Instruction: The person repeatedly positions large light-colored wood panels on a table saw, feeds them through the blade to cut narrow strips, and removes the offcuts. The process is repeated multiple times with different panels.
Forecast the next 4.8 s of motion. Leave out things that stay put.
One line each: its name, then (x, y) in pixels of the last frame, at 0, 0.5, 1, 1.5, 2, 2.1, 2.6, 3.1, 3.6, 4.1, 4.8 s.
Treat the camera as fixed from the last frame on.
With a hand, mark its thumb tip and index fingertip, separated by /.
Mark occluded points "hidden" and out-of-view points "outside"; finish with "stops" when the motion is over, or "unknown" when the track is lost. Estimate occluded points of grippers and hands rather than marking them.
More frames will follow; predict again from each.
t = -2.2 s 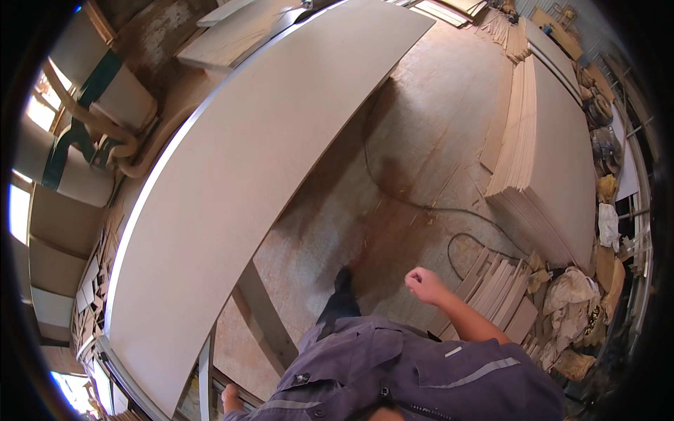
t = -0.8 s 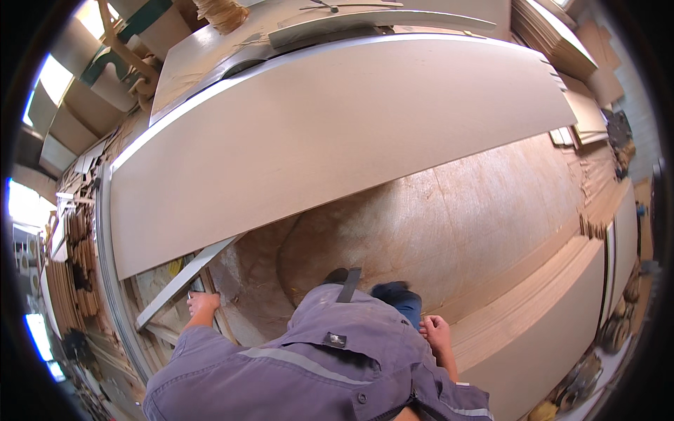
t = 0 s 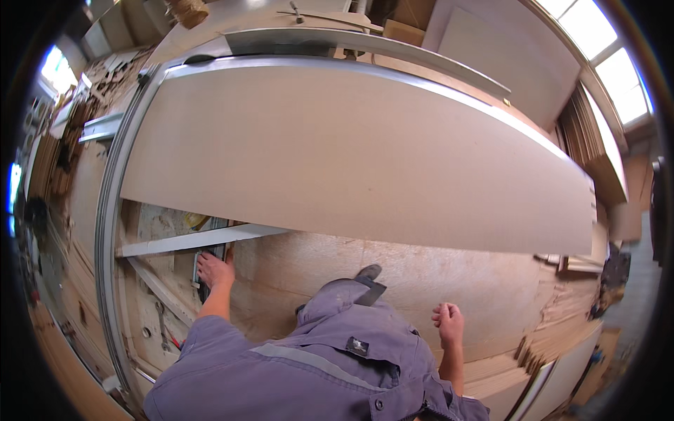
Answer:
large light-colored wood panel: (353, 153) (312, 160) (300, 151) (295, 147) (301, 136) (302, 135) (298, 131) (281, 119) (279, 119) (296, 126) (335, 137)
metal sliding saw carriage with crosscut fence: (168, 245) (151, 251) (147, 249) (148, 254) (150, 257) (150, 256) (153, 268) stops
left hand: (229, 251)/(204, 254) (208, 257)/(187, 259) (203, 252)/(180, 254) (191, 259)/(179, 260) (195, 258)/(181, 261) (195, 259)/(181, 261) (181, 233)/(178, 238) (197, 171)/(180, 188) (196, 173)/(180, 190) (195, 173)/(179, 189) (254, 179)/(245, 198)
right hand: (443, 305)/(439, 307) (465, 253)/(451, 261) (451, 244)/(442, 251) (434, 237)/(426, 252) (434, 226)/(426, 242) (435, 224)/(428, 237) (437, 217)/(432, 228) (435, 211)/(432, 222) (436, 213)/(432, 225) (426, 208)/(423, 221) (467, 222)/(455, 226)

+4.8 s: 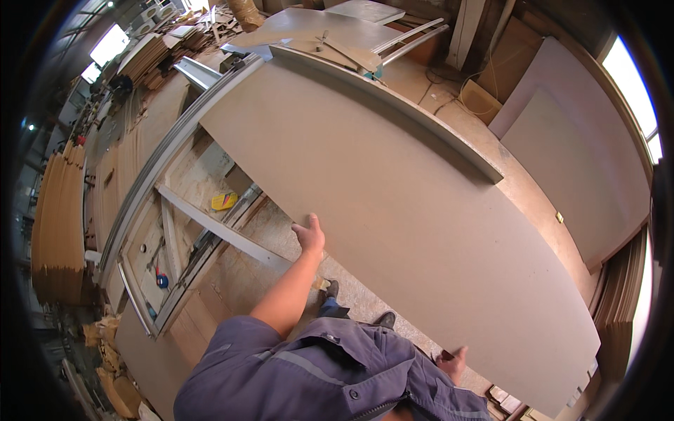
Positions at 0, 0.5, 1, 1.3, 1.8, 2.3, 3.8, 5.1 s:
large light-colored wood panel: (400, 216) (410, 217) (416, 218) (415, 220) (424, 230) (420, 231) (484, 313) (401, 247)
metal sliding saw carriage with crosscut fence: (195, 214) (195, 214) (195, 214) (195, 214) (207, 237) (206, 246) (358, 384) (233, 240)
left hand: (312, 214)/(297, 222) (314, 251)/(317, 257) (337, 231)/(325, 241) (335, 233)/(325, 241) (332, 229)/(322, 235) (329, 227)/(322, 234) (426, 340)/(411, 336) (409, 317)/(391, 316)
right hand: (466, 347)/(455, 345) (487, 357)/(475, 354) (502, 370)/(495, 368) (499, 368)/(493, 369) (491, 370)/(485, 372) (481, 368)/(478, 371) (538, 387)/(537, 393) (505, 338)/(502, 345)

